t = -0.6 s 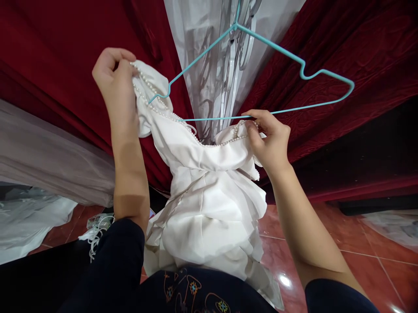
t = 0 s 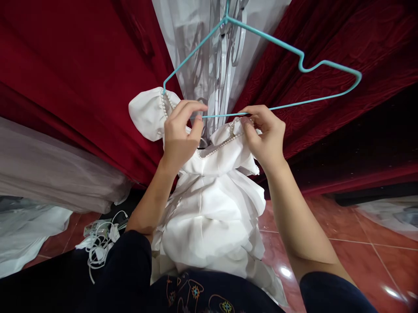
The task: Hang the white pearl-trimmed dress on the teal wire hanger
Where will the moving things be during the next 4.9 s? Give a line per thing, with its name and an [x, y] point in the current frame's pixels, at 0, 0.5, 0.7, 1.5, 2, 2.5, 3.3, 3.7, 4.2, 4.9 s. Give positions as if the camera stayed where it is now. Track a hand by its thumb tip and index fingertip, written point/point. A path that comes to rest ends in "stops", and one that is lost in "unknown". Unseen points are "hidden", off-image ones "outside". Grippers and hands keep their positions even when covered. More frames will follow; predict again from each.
white pearl-trimmed dress: [209, 191] [208, 189] [210, 186] [209, 183] [210, 183] [208, 184] [208, 186] [207, 185] [207, 182] [207, 187]
teal wire hanger: [229, 73] [225, 72] [228, 71] [220, 73] [218, 72] [219, 75] [222, 73] stops
left hand: [199, 114]/[213, 114] [199, 125]/[222, 123] [201, 126]/[225, 124] [191, 127]/[215, 123] [192, 126]/[215, 124] [193, 126]/[217, 124] [202, 129]/[220, 124] [169, 116]/[149, 96] [112, 90]/[127, 89] [148, 132]/[151, 130]
right hand: [245, 122]/[240, 115] [267, 128]/[300, 97] [307, 113]/[348, 97] [326, 97]/[348, 89] [304, 90]/[324, 71] [292, 58]/[316, 36] [218, 131]/[214, 116] [217, 129]/[210, 120] [219, 119]/[218, 120] [218, 117]/[219, 120]

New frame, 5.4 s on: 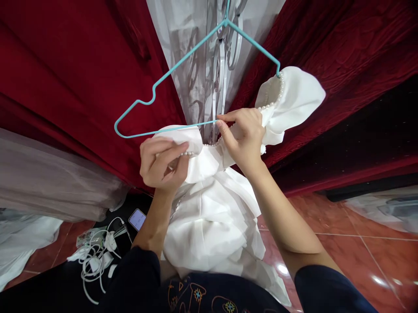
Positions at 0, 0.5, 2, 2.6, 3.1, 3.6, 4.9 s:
white pearl-trimmed dress: [210, 191] [211, 189] [206, 198] [206, 198] [203, 190] [206, 189] [210, 185]
teal wire hanger: [221, 75] [220, 73] [225, 75] [228, 76] [230, 76] [225, 75] [220, 74]
left hand: [180, 143]/[183, 141] [180, 131]/[195, 123] [181, 132]/[199, 124] [155, 139]/[149, 140] [112, 79]/[104, 86] [171, 75]/[175, 59] [200, 125]/[219, 124]
right hand: [218, 123]/[218, 123] [260, 97]/[283, 62] [286, 130]/[321, 109] [261, 119]/[255, 109] [262, 119]/[256, 111] [255, 118]/[249, 114] [307, 60]/[329, 33]

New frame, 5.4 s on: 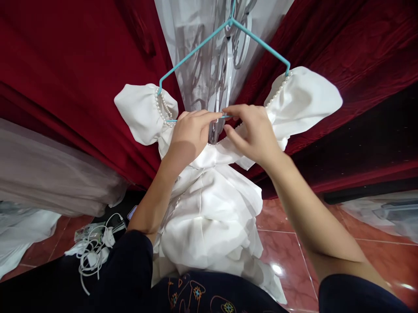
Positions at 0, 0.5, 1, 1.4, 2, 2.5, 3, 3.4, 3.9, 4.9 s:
white pearl-trimmed dress: [209, 186] [208, 183] [205, 182] [207, 188] [210, 189] [210, 188] [210, 194] [211, 196] [208, 191] [211, 190]
left hand: [206, 124]/[224, 122] [157, 104]/[154, 89] [114, 100]/[117, 98] [184, 140]/[188, 137] [192, 121]/[199, 122] [186, 119]/[193, 119] [190, 118]/[197, 119] [190, 132]/[196, 127] [121, 100]/[120, 102] [206, 126]/[225, 122]
right hand: [227, 129]/[222, 116] [223, 126]/[216, 121] [225, 125]/[219, 121] [225, 127]/[217, 120] [249, 114]/[253, 97] [330, 76]/[327, 63] [290, 127]/[294, 109] [262, 119]/[253, 115] [260, 118]/[254, 117] [255, 123]/[249, 121]

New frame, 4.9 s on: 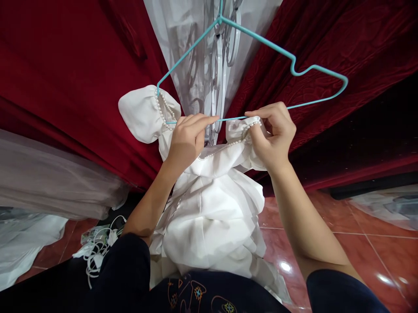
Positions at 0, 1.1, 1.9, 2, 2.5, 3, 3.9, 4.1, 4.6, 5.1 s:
white pearl-trimmed dress: [209, 191] [211, 194] [210, 184] [210, 184] [206, 186] [209, 184] [207, 180] [207, 182] [208, 191] [208, 189]
teal wire hanger: [225, 73] [223, 73] [216, 74] [217, 75] [215, 75] [218, 71] stops
left hand: [202, 127]/[220, 121] [204, 125]/[222, 123] [194, 127]/[216, 122] [194, 127]/[215, 122] [193, 127]/[213, 122] [174, 130]/[185, 137] [104, 90]/[114, 78] [121, 114]/[124, 106] [164, 129]/[173, 121] [170, 126]/[179, 122]
right hand: [250, 121]/[244, 119] [289, 126]/[296, 104] [357, 69]/[364, 63] [357, 49]/[365, 36] [322, 62]/[305, 49] [227, 125]/[219, 117] [232, 126]/[218, 114] [229, 129]/[216, 114] [228, 128]/[214, 115] [283, 83]/[282, 67]

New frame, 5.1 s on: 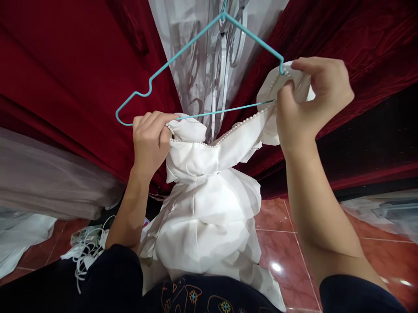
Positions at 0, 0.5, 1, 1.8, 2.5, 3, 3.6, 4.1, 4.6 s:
white pearl-trimmed dress: [206, 191] [205, 194] [203, 199] [202, 193] [206, 194] [205, 193] [206, 187] [206, 187] [203, 189]
teal wire hanger: [218, 70] [222, 69] [230, 71] [230, 72] [225, 72] [230, 73] [220, 70] stops
left hand: [168, 125]/[179, 122] [163, 125]/[178, 120] [165, 132]/[173, 120] [88, 63]/[82, 67] [141, 60]/[129, 48] [217, 108]/[231, 103] [205, 120]/[225, 122] [202, 123]/[222, 123] [205, 124]/[221, 124]
right hand: [286, 86]/[287, 69] [286, 116]/[281, 113] [252, 116]/[243, 117] [250, 119]/[242, 119] [242, 121]/[235, 122] [248, 119]/[241, 120] [335, 98]/[358, 94] [316, 58]/[336, 37] [287, 92]/[292, 88]

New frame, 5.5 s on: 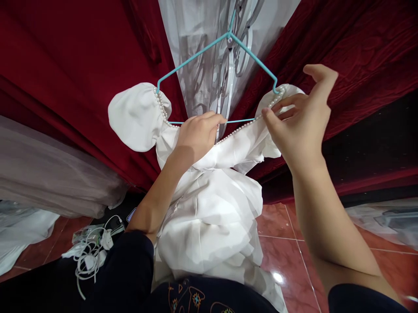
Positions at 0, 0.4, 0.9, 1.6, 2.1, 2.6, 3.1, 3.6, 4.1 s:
white pearl-trimmed dress: [209, 188] [209, 188] [210, 186] [209, 192] [212, 194] [213, 191] [211, 196] [214, 201] [212, 201]
teal wire hanger: [225, 82] [227, 83] [230, 81] [223, 81] [228, 85] [226, 83] [228, 84] [235, 82] [239, 81]
left hand: [211, 127]/[225, 127] [215, 127]/[230, 128] [183, 112]/[178, 93] [165, 140]/[169, 138] [189, 132]/[204, 127] [187, 131]/[203, 126] [185, 129]/[201, 126] [195, 131]/[211, 126] [166, 143]/[164, 141]
right hand: [268, 116]/[298, 75] [270, 106]/[289, 78] [227, 132]/[223, 118] [222, 130]/[217, 125] [228, 141]/[224, 124] unknown

